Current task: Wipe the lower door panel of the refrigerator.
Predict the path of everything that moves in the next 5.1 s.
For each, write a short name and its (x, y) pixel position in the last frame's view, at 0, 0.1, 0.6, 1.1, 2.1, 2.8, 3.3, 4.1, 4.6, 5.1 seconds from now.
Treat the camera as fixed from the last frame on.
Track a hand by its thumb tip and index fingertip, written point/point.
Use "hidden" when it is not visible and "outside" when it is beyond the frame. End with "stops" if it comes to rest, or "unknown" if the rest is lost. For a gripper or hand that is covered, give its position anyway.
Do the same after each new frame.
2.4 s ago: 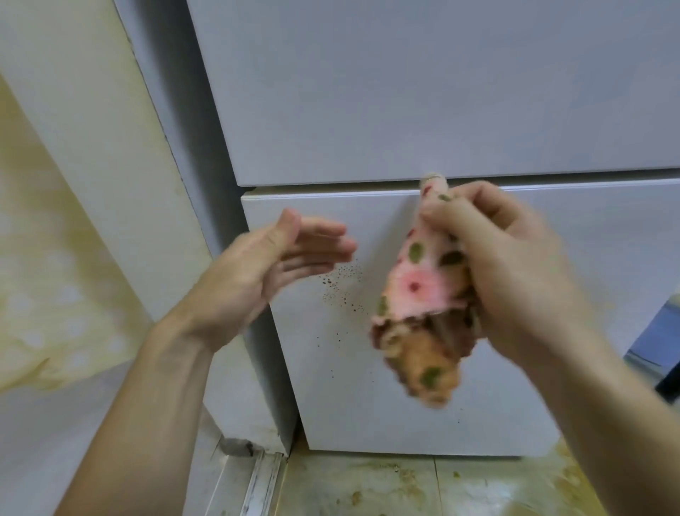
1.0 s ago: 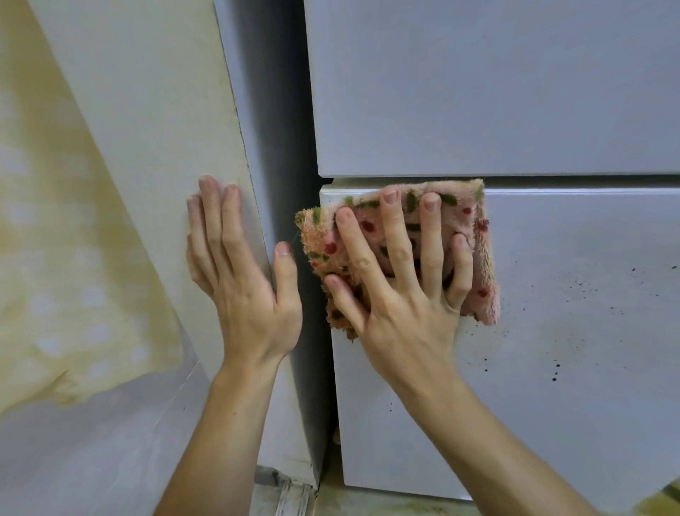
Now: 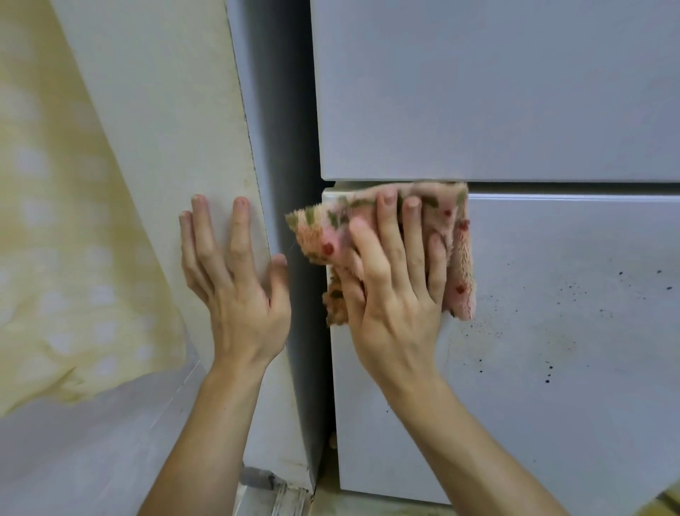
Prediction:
pink floral cleaning cloth: (389, 247) (384, 287) (399, 319) (425, 374) (490, 307) (626, 265) (585, 326) (649, 352) outside outside
left hand: (271, 251)/(236, 204) (271, 252)/(237, 207) (272, 271)/(247, 216) (313, 285)/(290, 236) (389, 304)/(385, 245) (458, 303)/(462, 239) (488, 303)/(496, 243) (540, 290)/(558, 228) (561, 300)/(569, 234) (580, 310)/(599, 256)
right hand: (353, 265)/(362, 220) (352, 298)/(355, 260) (390, 321)/(373, 289) (412, 394)/(404, 354) (481, 329)/(485, 295) (599, 281)/(630, 237) (556, 344)/(570, 309) (628, 366)/(641, 329) (672, 358)/outside outside

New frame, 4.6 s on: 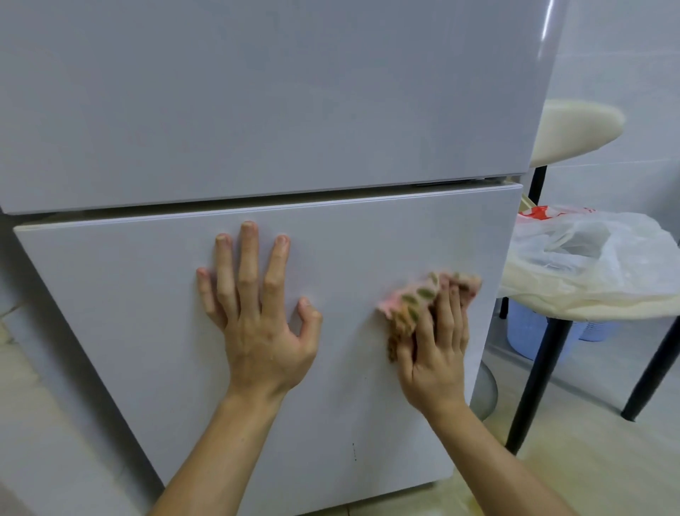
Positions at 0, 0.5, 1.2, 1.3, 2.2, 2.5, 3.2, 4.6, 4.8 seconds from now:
pink floral cleaning cloth: (423, 305) (456, 217) (480, 233) (468, 302) (419, 392) (421, 257) (368, 263) (307, 409) (275, 320)
left hand: (298, 296)/(278, 240) (317, 302)/(310, 255) (315, 311)/(312, 265) (315, 310)/(312, 264) (317, 313)/(311, 262) (316, 313)/(312, 262) (303, 329)/(293, 278) (227, 370)/(215, 326) (210, 368)/(191, 325)
right hand: (405, 327)/(419, 289) (443, 240)/(463, 199) (467, 262)/(491, 227) (457, 313)/(484, 278) (404, 406)/(410, 371) (402, 280)/(427, 237) (355, 288)/(371, 246) (306, 415)/(295, 389) (278, 338)/(267, 312)

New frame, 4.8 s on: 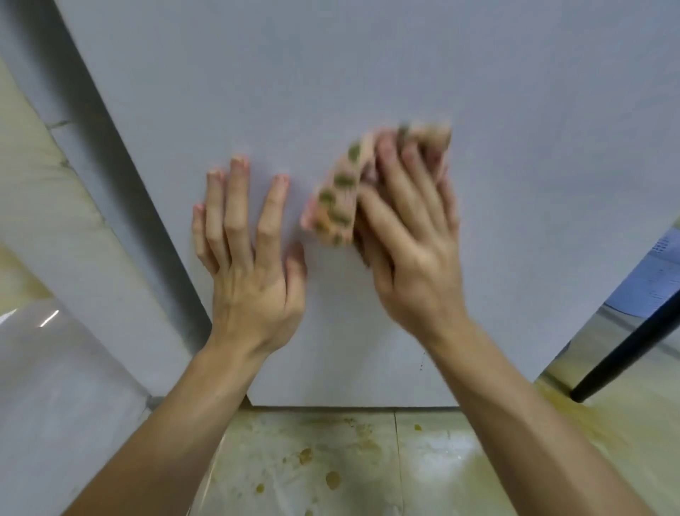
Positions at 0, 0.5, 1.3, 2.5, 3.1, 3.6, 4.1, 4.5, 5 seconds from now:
pink floral cleaning cloth: (372, 184) (340, 293) (304, 298) (229, 117) (229, 316) (182, 248) (127, 134) (195, 322) (254, 181)
left hand: (283, 239)/(267, 176) (245, 245)/(235, 185) (217, 250)/(202, 188) (170, 248)/(154, 180) (147, 234)/(106, 176) (107, 221)/(77, 165) (103, 219)/(72, 162) (84, 217)/(62, 162) (167, 220)/(139, 160)
right hand: (370, 212)/(364, 170) (344, 311)/(330, 284) (318, 309)/(302, 293) (253, 123)/(253, 99) (259, 301)/(240, 299) (227, 267)/(210, 257) (187, 145)/(160, 116) (233, 307)/(210, 302) (295, 216)/(270, 186)

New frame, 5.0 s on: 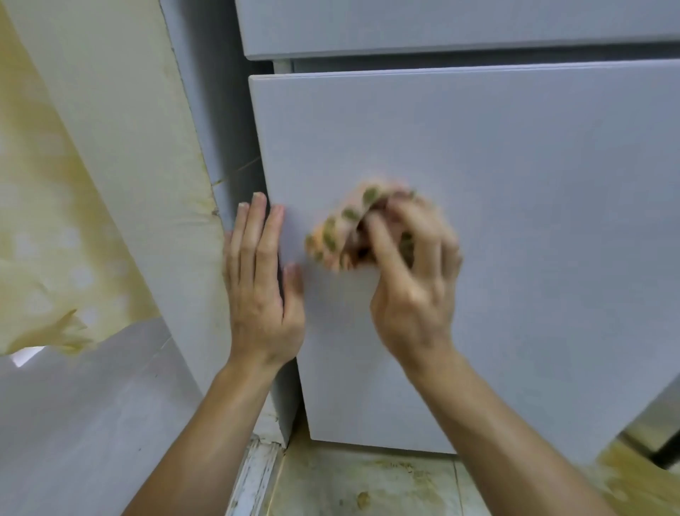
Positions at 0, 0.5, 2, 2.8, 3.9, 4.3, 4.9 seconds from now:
pink floral cleaning cloth: (361, 229) (472, 188) (498, 374) (574, 377) outside outside (658, 403)
left hand: (283, 260)/(270, 210) (322, 289)/(302, 226) (432, 309)/(436, 245) (502, 302)/(492, 249) (564, 309)/(600, 255) (563, 307)/(598, 252) (555, 311)/(601, 255)
right hand: (395, 260)/(377, 233) (516, 204)/(499, 178) (536, 356)/(519, 336) (600, 364)/(607, 333) outside (664, 338)/outside (644, 411)/(631, 389)

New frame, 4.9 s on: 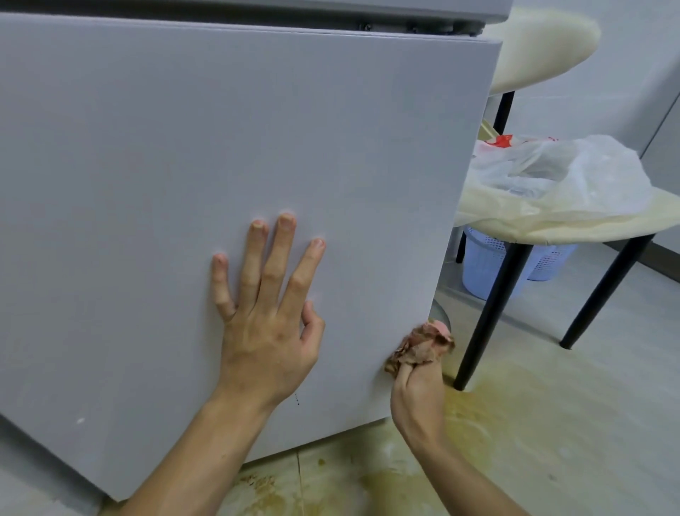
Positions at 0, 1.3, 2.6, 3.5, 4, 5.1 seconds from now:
pink floral cleaning cloth: (421, 347) (296, 177) (105, 200) outside (58, 441) (112, 343)
left hand: (297, 294)/(309, 233) (185, 310)/(163, 242) (6, 351)/outside outside outside outside/(52, 347)
right hand: (414, 357)/(403, 341) (299, 228)/(291, 198) (170, 210)/(139, 169) outside (75, 411)/(45, 410) (175, 229)/(163, 281)

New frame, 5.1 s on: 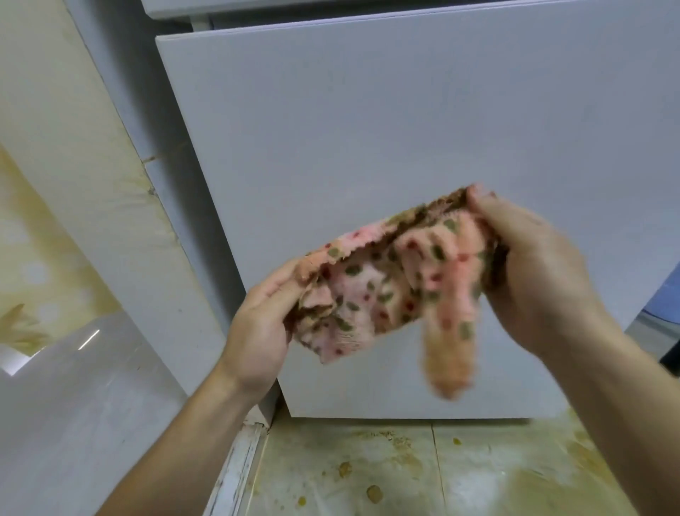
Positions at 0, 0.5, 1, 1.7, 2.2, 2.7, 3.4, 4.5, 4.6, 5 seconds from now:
pink floral cleaning cloth: (393, 279) (429, 288) (418, 279) (409, 277) (384, 289) (399, 273) (427, 321) (352, 299) (350, 300) (386, 316)
left hand: (309, 267)/(346, 275) (333, 255)/(329, 296) (318, 236)/(329, 292) (293, 243)/(307, 231) (250, 233)/(260, 224) (268, 255)/(267, 256) (404, 358)/(405, 348) (303, 253)/(312, 263) (296, 257)/(288, 245) (327, 263)/(328, 298)
right hand: (459, 189)/(445, 232) (464, 162)/(497, 218) (491, 142)/(508, 217) (507, 161)/(474, 178) (523, 179)/(520, 143) (508, 175)/(514, 191) (422, 164)/(442, 216) (389, 257)/(408, 220) (384, 264)/(390, 231) (390, 254)/(372, 289)

